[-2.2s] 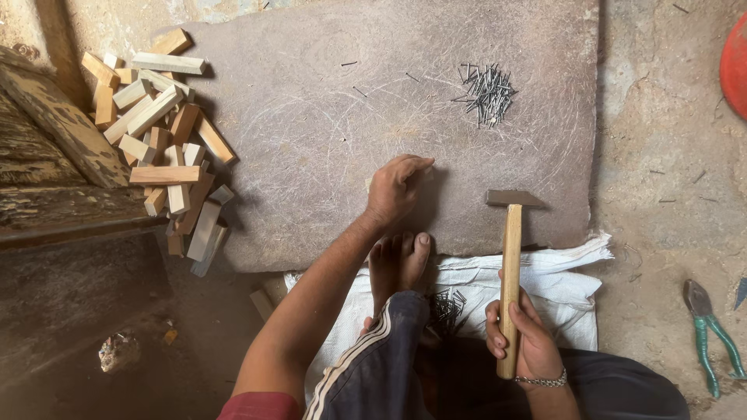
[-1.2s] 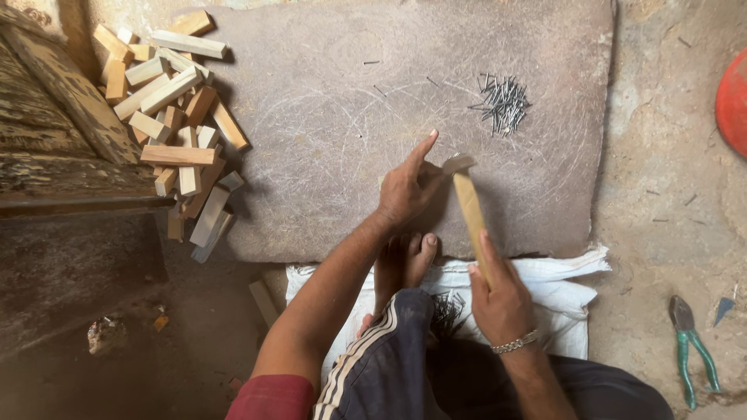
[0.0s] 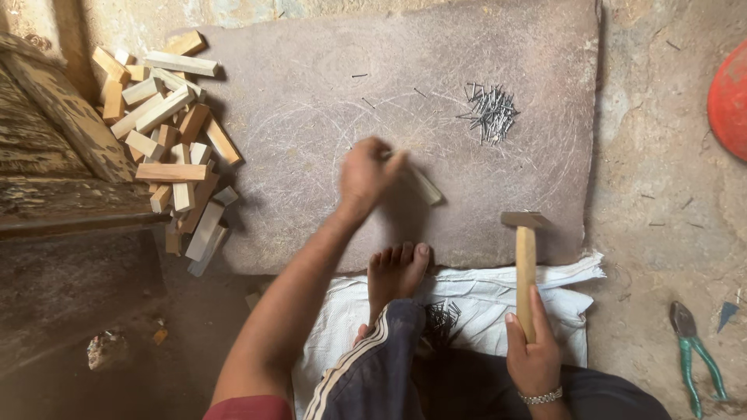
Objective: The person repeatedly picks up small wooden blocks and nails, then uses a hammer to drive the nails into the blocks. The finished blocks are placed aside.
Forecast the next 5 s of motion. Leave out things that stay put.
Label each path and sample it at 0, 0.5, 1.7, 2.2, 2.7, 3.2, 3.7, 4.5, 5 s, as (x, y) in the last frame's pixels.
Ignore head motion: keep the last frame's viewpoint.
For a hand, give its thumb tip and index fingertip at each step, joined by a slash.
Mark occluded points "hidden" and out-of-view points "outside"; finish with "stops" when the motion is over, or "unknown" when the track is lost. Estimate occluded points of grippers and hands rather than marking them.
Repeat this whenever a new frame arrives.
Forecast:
wooden-handled hammer: (526, 280) (523, 272) (469, 231) (509, 285) (509, 284) (508, 284) (499, 248) (468, 221) (510, 281)
pale wooden block: (418, 178) (416, 176) (411, 172) (407, 179) (402, 177) (403, 179) (402, 175) (406, 170) (421, 154)
small steel nail: (420, 92) (420, 92) (415, 180) hidden hidden hidden hidden hidden hidden
left hand: (408, 152)/(393, 146) (412, 186)/(411, 166) (415, 189)/(421, 176) (437, 173)/(441, 164) (436, 172)/(439, 166) (439, 174)/(439, 167) (437, 177)/(434, 144) (434, 182)/(429, 135) (419, 175)/(415, 164)
right hand: (509, 318)/(535, 289) (503, 304)/(532, 276) (459, 267)/(480, 235) (504, 318)/(516, 281) (512, 316)/(517, 279) (508, 314)/(514, 278) (491, 295)/(514, 265) (461, 264)/(479, 229) (499, 314)/(520, 281)

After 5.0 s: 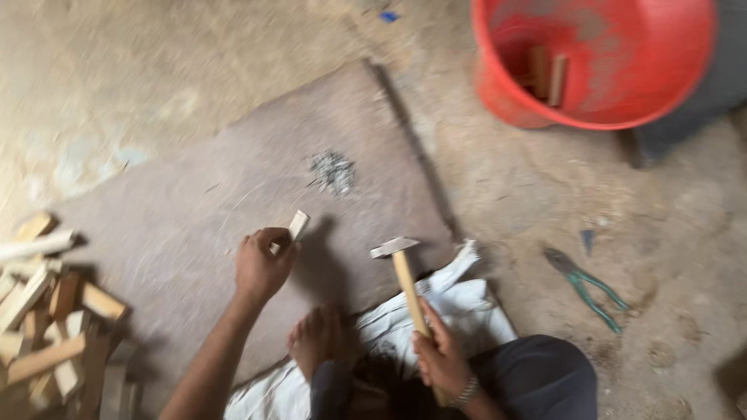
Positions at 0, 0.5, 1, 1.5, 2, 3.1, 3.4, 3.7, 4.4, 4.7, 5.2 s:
wooden-handled hammer: (413, 306) (415, 290) (408, 295) (411, 298) (417, 295) (419, 296) (389, 287) (378, 286) (414, 312) (412, 310) (385, 277)
yellow-orange wooden block: (103, 302) (103, 302) (72, 302) (113, 265) (308, 245) (303, 251) stops
left hand: (295, 249)/(289, 241) (450, 203)/(442, 174) (108, 295)/(87, 290) (143, 267)/(131, 268) (299, 264)/(303, 250) (341, 204)/(335, 208) (312, 249)/(315, 246) (320, 261)/(319, 252) (325, 232)/(329, 222) (327, 230)/(330, 223) (333, 236)/(317, 210)
right hand: (414, 340)/(422, 302) (421, 328)/(423, 297) (412, 329)/(416, 290) (414, 325)/(417, 290) (419, 325)/(423, 287) (423, 327)/(427, 290) (386, 322)/(397, 286) (379, 320)/(388, 281) (419, 339)/(418, 301) (417, 340)/(418, 302) (389, 325)/(397, 287)

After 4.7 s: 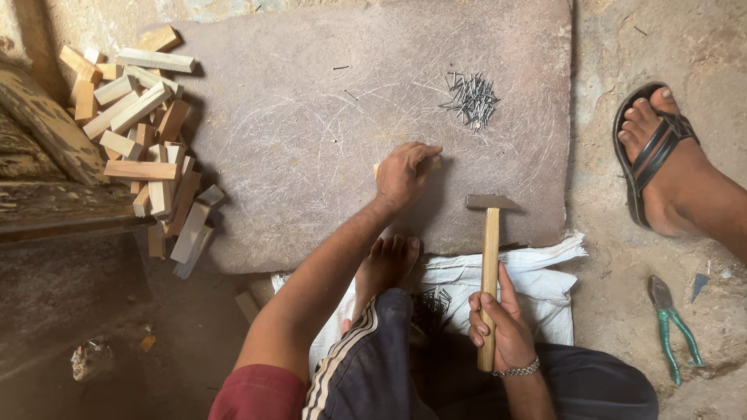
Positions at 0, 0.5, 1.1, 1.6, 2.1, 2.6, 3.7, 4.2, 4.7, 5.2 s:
wooden-handled hammer: (490, 268) (500, 226) (496, 222) (503, 267) (502, 263) (502, 265) (489, 257) (491, 268) (490, 270) (468, 203)
yellow-orange wooden block: (404, 167) (401, 169) (407, 164) (408, 147) (399, 160) (417, 163) (401, 154) (397, 157) stops
left hand: (430, 157)/(437, 151) (435, 165)/(432, 131) (434, 171)/(423, 118) (408, 133)/(398, 113) (400, 171)/(397, 152) (440, 99)/(438, 98) (419, 160)/(423, 158) (420, 145)/(427, 138) (423, 146)/(428, 140) (426, 155)/(412, 113)
right hand: (487, 298)/(497, 263) (483, 274)/(511, 241) (471, 251)/(495, 225) (487, 300)/(511, 270) (483, 294)/(510, 266) (483, 294)/(510, 266) (472, 290)/(498, 257) (475, 300)/(500, 268) (473, 301)/(499, 269) (454, 242)/(474, 209)

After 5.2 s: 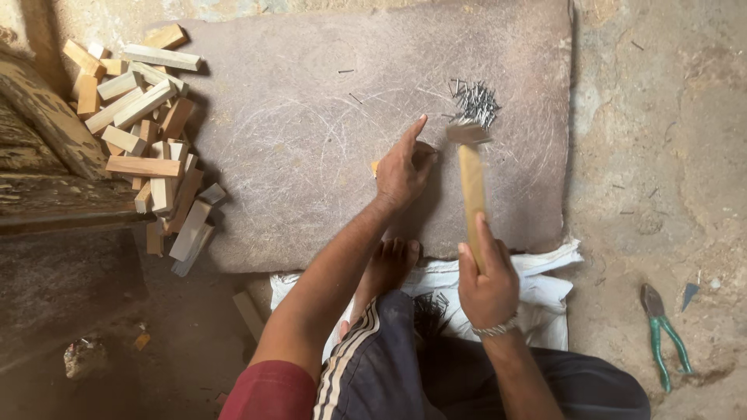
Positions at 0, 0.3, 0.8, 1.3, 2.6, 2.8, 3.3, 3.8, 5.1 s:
wooden-handled hammer: (475, 208) (494, 198) (484, 223) (486, 264) (506, 268) (497, 272) (501, 272) stops
yellow-orange wooden block: (403, 165) (402, 163) (407, 160) (432, 150) hidden hidden hidden hidden hidden
orange-brown wooden block: (176, 118) (176, 118) (176, 118) hidden hidden (228, 101) (421, 176) (444, 176) (430, 174)
left hand: (432, 159)/(420, 118) (431, 158)/(414, 110) (430, 163)/(426, 122) (450, 151)/(445, 156) (181, 99)/(174, 100) (246, 107)/(226, 125) (397, 193)/(396, 165) (422, 184)/(420, 173) (464, 111)/(458, 110)
right hand: (460, 246)/(480, 214) (481, 237)/(502, 204) (473, 265)/(494, 234) (475, 301)/(492, 270) (496, 297)/(507, 261) (493, 296)/(505, 264) (496, 297)/(509, 262) stops

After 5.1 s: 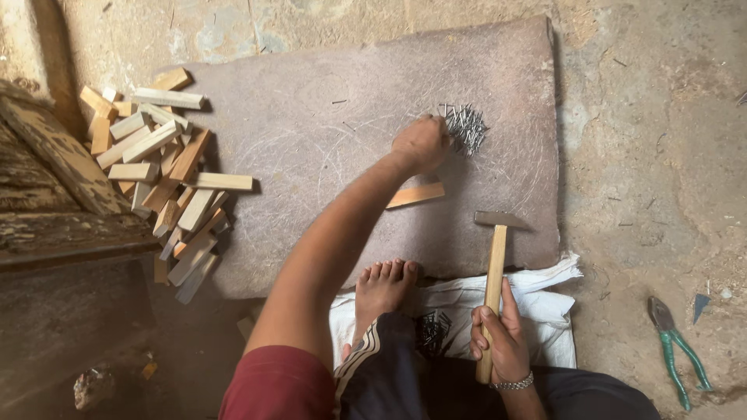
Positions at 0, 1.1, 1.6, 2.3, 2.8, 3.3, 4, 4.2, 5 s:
wooden-handled hammer: (494, 286) (491, 302) (490, 297) (486, 293) (480, 251) (511, 243) (497, 297) (493, 293) (494, 288)
orange-brown wooden block: (413, 195) (413, 195) (402, 200) (397, 201) (396, 200) (397, 198) (397, 195) (392, 209) (422, 196)
left hand: (445, 138)/(440, 137) (421, 220)/(430, 209) (419, 194)/(429, 185) (420, 190)/(426, 183) (425, 194)/(421, 164) (430, 203)/(414, 157) (400, 173)/(380, 166) (380, 208)/(362, 184) (454, 149)/(441, 151)
right hand: (486, 311)/(503, 279) (480, 330)/(500, 295) (482, 322)/(498, 287) (478, 317)/(493, 283) (468, 294)/(489, 263) (489, 280)/(512, 251) (482, 332)/(505, 299) (479, 324)/(503, 291) (477, 324)/(502, 293)

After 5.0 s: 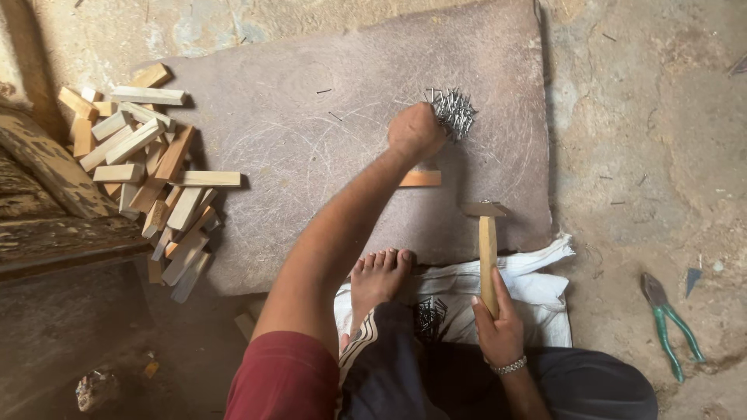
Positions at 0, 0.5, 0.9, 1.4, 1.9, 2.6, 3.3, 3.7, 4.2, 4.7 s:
wooden-handled hammer: (489, 266) (469, 247) (475, 250) (479, 268) (483, 236) (476, 233) (495, 270) (510, 266) (480, 264) (480, 260)
orange-brown wooden block: (412, 178) (412, 178) (399, 173) (399, 175) (394, 174) (396, 174) (478, 152) outside hidden hidden
long reddish-tan wooden block: (175, 153) (175, 153) (175, 153) (175, 153) (175, 153) (175, 153) (175, 153) (175, 153) (175, 153) (229, 130)
left hand: (444, 128)/(431, 130) (408, 182)/(410, 166) (422, 168)/(427, 160) (420, 168)/(427, 161) (427, 172)/(426, 150) (422, 180)/(412, 131) (468, 157)/(463, 160) outside (215, 156)/(231, 144) (218, 141)/(229, 146)
right hand: (473, 303)/(497, 271) (451, 279)/(474, 250) (458, 284)/(481, 251) (463, 301)/(486, 267) (471, 277)/(491, 245) (463, 260)/(475, 242) (479, 303)/(500, 273) (497, 298)/(515, 267) (468, 291)/(491, 255) (469, 289)/(492, 253)

